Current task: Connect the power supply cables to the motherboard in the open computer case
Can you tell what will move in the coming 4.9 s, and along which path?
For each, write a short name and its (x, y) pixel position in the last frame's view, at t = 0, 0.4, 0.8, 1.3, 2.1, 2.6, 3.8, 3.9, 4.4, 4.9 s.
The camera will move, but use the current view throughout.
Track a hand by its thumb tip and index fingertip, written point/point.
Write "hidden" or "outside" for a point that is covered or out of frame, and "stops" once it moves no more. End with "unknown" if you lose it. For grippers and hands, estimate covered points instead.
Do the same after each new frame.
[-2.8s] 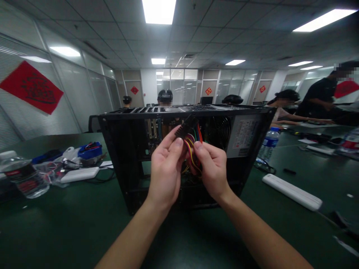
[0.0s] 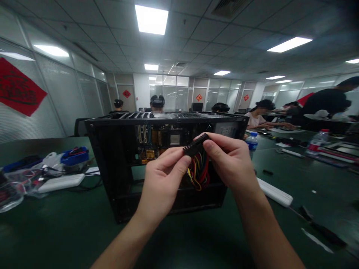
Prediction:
multicolored power cable bundle with black connector: (198, 158) (198, 159) (198, 161) (192, 159) (201, 158) (194, 157) (174, 170) stops
left hand: (192, 157)/(198, 147) (190, 159)/(197, 145) (193, 158)/(196, 144) (188, 152)/(189, 140) (195, 153)/(200, 139) (190, 158)/(189, 136) (170, 166)/(167, 169) (169, 165)/(167, 168) (168, 165)/(165, 167) (171, 163)/(168, 165)
right hand: (201, 143)/(193, 138) (201, 146)/(192, 142) (199, 147)/(190, 146) (190, 154)/(184, 140) (198, 153)/(196, 143) (191, 150)/(190, 140) (177, 163)/(179, 166) stops

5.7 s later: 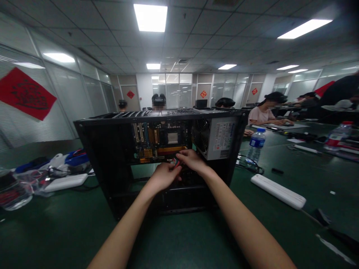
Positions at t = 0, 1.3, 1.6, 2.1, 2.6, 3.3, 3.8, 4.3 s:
left hand: (180, 168)/(179, 177) (172, 171)/(172, 180) (171, 171)/(172, 179) (172, 170)/(171, 180) (172, 169)/(173, 177) (172, 170)/(173, 175) (170, 169)/(170, 172) (169, 167)/(168, 166)
right hand: (176, 155)/(175, 160) (177, 161)/(178, 167) (177, 161)/(178, 167) (177, 161)/(178, 167) (177, 160)/(178, 167) (182, 164)/(180, 166) (182, 164)/(180, 166) (226, 124)/(229, 149)

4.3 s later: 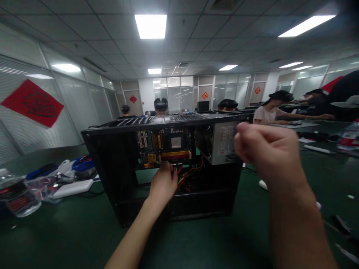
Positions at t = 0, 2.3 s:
left hand: (174, 172)/(173, 171) (177, 178)/(176, 179)
right hand: (231, 130)/(236, 156) (273, 143)/(285, 119)

